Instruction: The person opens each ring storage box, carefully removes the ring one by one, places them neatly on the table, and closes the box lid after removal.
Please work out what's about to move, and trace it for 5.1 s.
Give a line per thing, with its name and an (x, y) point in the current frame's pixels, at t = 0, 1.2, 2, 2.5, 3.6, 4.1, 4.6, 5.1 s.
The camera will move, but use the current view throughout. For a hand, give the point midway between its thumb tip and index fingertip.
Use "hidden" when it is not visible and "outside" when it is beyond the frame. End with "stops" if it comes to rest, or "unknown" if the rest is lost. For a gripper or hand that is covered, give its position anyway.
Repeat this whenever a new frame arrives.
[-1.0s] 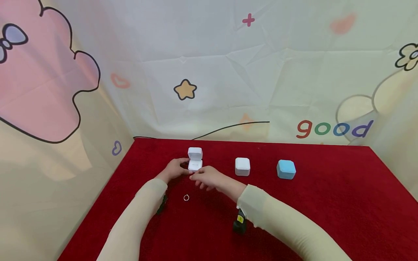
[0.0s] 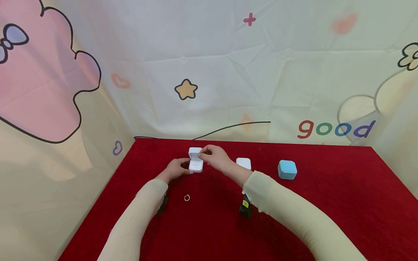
right hand: (202, 153) (205, 144) (204, 143) (203, 145) (201, 147) (201, 149) stops

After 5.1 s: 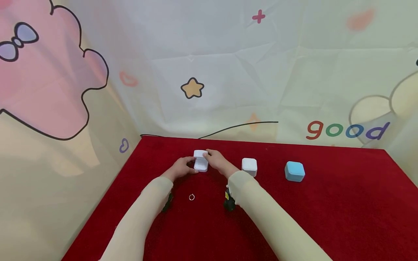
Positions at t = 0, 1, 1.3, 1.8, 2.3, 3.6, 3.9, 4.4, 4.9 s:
right hand: (207, 151) (207, 154) (206, 155) (205, 156) stops

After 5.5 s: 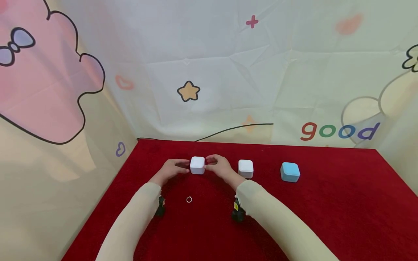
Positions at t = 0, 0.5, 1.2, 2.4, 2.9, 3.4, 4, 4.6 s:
left hand: (193, 163) (189, 163) (189, 166) (213, 165) (220, 164) (231, 160) (237, 160) (240, 162)
right hand: (207, 160) (212, 162) (218, 167) (244, 170) (253, 165) (257, 161) (255, 159) (251, 159)

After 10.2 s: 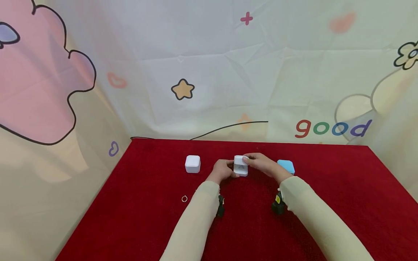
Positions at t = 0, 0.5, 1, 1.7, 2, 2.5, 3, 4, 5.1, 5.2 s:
right hand: (242, 156) (243, 155) (243, 154) (242, 153) (242, 152) (246, 151) (251, 151) (246, 163) (243, 166) (243, 166)

